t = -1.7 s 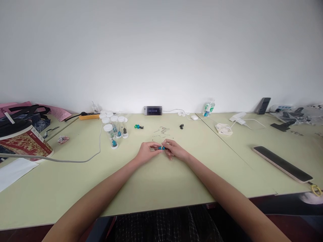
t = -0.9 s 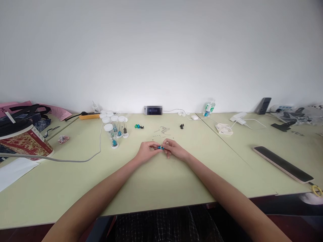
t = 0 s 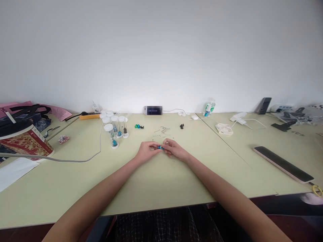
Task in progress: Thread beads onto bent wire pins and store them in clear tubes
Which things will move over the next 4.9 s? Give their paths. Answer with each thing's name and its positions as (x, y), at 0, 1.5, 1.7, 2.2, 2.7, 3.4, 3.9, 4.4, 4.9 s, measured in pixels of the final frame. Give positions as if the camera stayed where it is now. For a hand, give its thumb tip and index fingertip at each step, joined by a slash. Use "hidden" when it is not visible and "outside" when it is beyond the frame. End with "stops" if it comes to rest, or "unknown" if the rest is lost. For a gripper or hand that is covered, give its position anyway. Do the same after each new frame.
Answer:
blue and black bead assembly with wire pins: (159, 147) (160, 147) (162, 148) (158, 145) (157, 141) (158, 143) stops
left hand: (162, 150)/(162, 147) (161, 149)/(162, 146) (162, 150)/(162, 147) (161, 147)/(161, 145) (159, 143)/(159, 142) (158, 145)/(159, 145) stops
right hand: (163, 144)/(165, 147) (163, 144)/(165, 146) (164, 143)/(165, 147) (163, 144)/(164, 144) (160, 140)/(162, 141) (161, 143)/(162, 143) stops

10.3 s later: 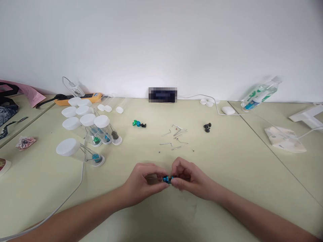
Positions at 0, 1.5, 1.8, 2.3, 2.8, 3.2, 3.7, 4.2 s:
right hand: (174, 181)/(177, 177) (175, 177)/(177, 178) (174, 178)/(177, 178) (174, 179)/(178, 180) (172, 188)/(177, 179) (173, 187)/(178, 180) (175, 176)/(176, 174) (173, 182)/(177, 179)

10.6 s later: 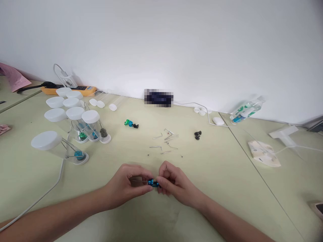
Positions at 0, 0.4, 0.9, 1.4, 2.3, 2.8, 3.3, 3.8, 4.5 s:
right hand: (159, 180)/(162, 182) (160, 177)/(163, 178) (156, 184)/(161, 181) (157, 181)/(161, 180) (159, 176)/(161, 180) (157, 187)/(161, 182) (157, 183)/(160, 181) (157, 184)/(160, 182) (157, 179)/(160, 180)

